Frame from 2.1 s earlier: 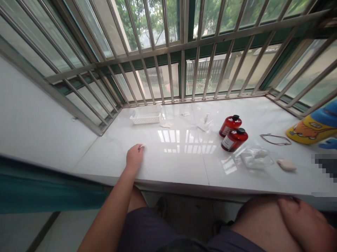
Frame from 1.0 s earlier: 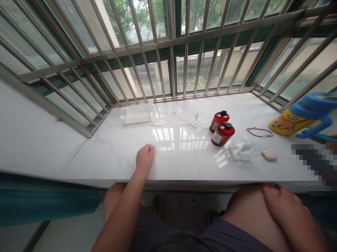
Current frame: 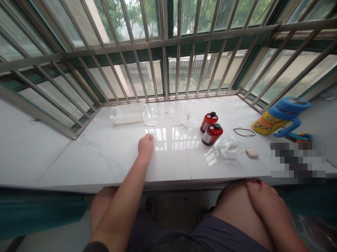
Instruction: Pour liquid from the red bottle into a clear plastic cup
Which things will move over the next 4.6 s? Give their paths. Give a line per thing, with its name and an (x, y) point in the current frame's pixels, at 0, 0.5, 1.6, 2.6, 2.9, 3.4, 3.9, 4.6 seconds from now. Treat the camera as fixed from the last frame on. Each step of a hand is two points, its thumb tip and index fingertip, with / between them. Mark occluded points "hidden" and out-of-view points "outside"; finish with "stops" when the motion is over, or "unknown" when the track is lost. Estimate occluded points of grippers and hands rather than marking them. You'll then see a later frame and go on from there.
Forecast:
crumpled white tissue: (152, 137) (197, 189) (205, 192) (207, 149) (221, 198) (212, 149) (175, 154) (126, 160)
left hand: (153, 139)/(154, 138) (189, 189)/(191, 190) (197, 185)/(202, 185) (203, 154)/(207, 153) (214, 192)/(220, 193) (208, 154)/(212, 154) unknown

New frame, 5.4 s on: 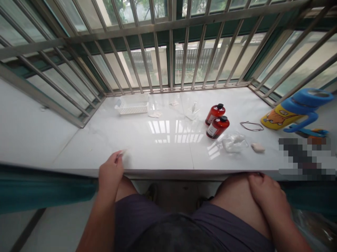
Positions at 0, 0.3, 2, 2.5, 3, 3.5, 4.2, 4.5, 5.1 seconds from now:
crumpled white tissue: (122, 153) (138, 157) (139, 138) (161, 119) (194, 159) (125, 139) (184, 180) (126, 144) (223, 185)
left hand: (121, 156)/(122, 152) (135, 162)/(137, 157) (135, 141)/(137, 138) (171, 125)/(168, 123) (186, 165)/(194, 161) (123, 141)/(124, 140) (174, 180)/(182, 179) (126, 148)/(127, 145) (215, 185)/(221, 183)

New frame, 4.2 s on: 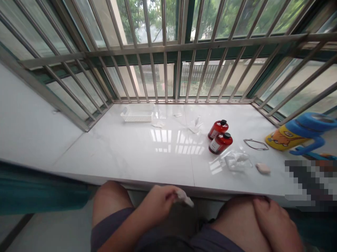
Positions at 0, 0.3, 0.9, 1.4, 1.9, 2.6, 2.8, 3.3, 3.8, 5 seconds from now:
crumpled white tissue: (184, 197) (127, 152) (225, 208) (140, 163) (125, 161) stops
red bottle with white label: (221, 143) (221, 143) (221, 143) (221, 143) (221, 143) (221, 143) (221, 143) (222, 145) (206, 143) (202, 144)
clear plastic cup-like container: (195, 127) (195, 127) (195, 127) (195, 127) (195, 127) (195, 127) (195, 127) (195, 127) (195, 127) (156, 137)
white pump top: (197, 120) (197, 120) (197, 120) (197, 120) (197, 120) (197, 120) (197, 120) (197, 120) (197, 120) (154, 131)
left hand: (173, 197)/(182, 196) (127, 156)/(128, 153) (217, 207)/(223, 205) (139, 162)/(139, 160) (120, 156)/(116, 152) (187, 150)/(188, 148) (213, 149)/(211, 139) (228, 150)/(224, 136) (210, 149)/(206, 133) (161, 140)/(153, 131)
right hand: (258, 196)/(263, 202) (257, 196)/(261, 201) (257, 197)/(261, 200) (257, 195)/(264, 201) (257, 196)/(259, 200) (256, 198)/(255, 199) (257, 199)/(257, 198) (257, 199)/(257, 196) (237, 179)/(240, 167) (223, 125)/(227, 118)

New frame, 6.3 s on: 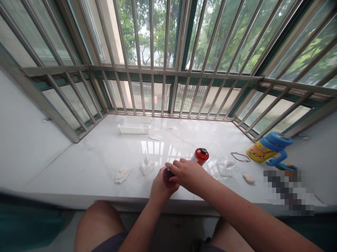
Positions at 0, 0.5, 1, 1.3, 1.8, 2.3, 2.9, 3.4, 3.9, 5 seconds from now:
small black bottle cap: (168, 172) (167, 171) (177, 166) (183, 163) (192, 173) stops
white pump top: (145, 160) (145, 160) (145, 160) (145, 160) (145, 160) (147, 158) (147, 158) (148, 157) (149, 156) (129, 169)
left hand: (176, 184)/(170, 169) (176, 185)/(170, 171) (177, 185)/(169, 170) (178, 185)/(170, 169) (175, 187)/(162, 166) (149, 160)/(147, 155) (152, 161)/(144, 159) (152, 161)/(146, 157) (152, 160)/(145, 158) (124, 173)/(126, 165)

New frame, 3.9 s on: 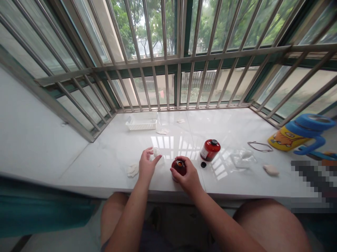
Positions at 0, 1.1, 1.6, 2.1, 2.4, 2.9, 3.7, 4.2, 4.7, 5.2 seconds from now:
red bottle with white label: (179, 169) (179, 168) (179, 169) (183, 167) (185, 167) (191, 165) stops
clear plastic cup-like container: (157, 159) (158, 159) (158, 159) (158, 157) (160, 162) (169, 178) (173, 182) stops
white pump top: (155, 151) (135, 164) (136, 163) stops
left hand: (159, 155)/(153, 153) (134, 167)/(136, 160) (155, 164)/(148, 151) (163, 160)/(156, 152) (165, 167)/(153, 154) (174, 189)/(161, 165) (179, 190)/(169, 167) stops
right hand: (173, 169)/(177, 159) (173, 169)/(177, 159) (173, 169)/(178, 159) (175, 173)/(184, 157) (177, 175)/(186, 158) (189, 169)/(193, 152) (191, 166)/(185, 156) stops

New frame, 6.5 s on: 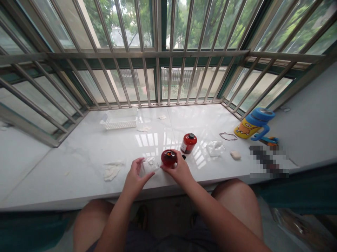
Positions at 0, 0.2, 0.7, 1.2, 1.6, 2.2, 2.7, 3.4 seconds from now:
clear plastic cup-like container: (150, 165) (150, 162) (151, 164) (151, 164) (150, 165) (151, 165) (150, 167) (149, 172)
right hand: (162, 166)/(170, 151) (162, 167)/(171, 150) (162, 167)/(171, 150) (162, 167)/(171, 150) (162, 168)/(171, 150) (162, 168)/(171, 150) (163, 169)/(171, 152) (168, 159)/(160, 148)

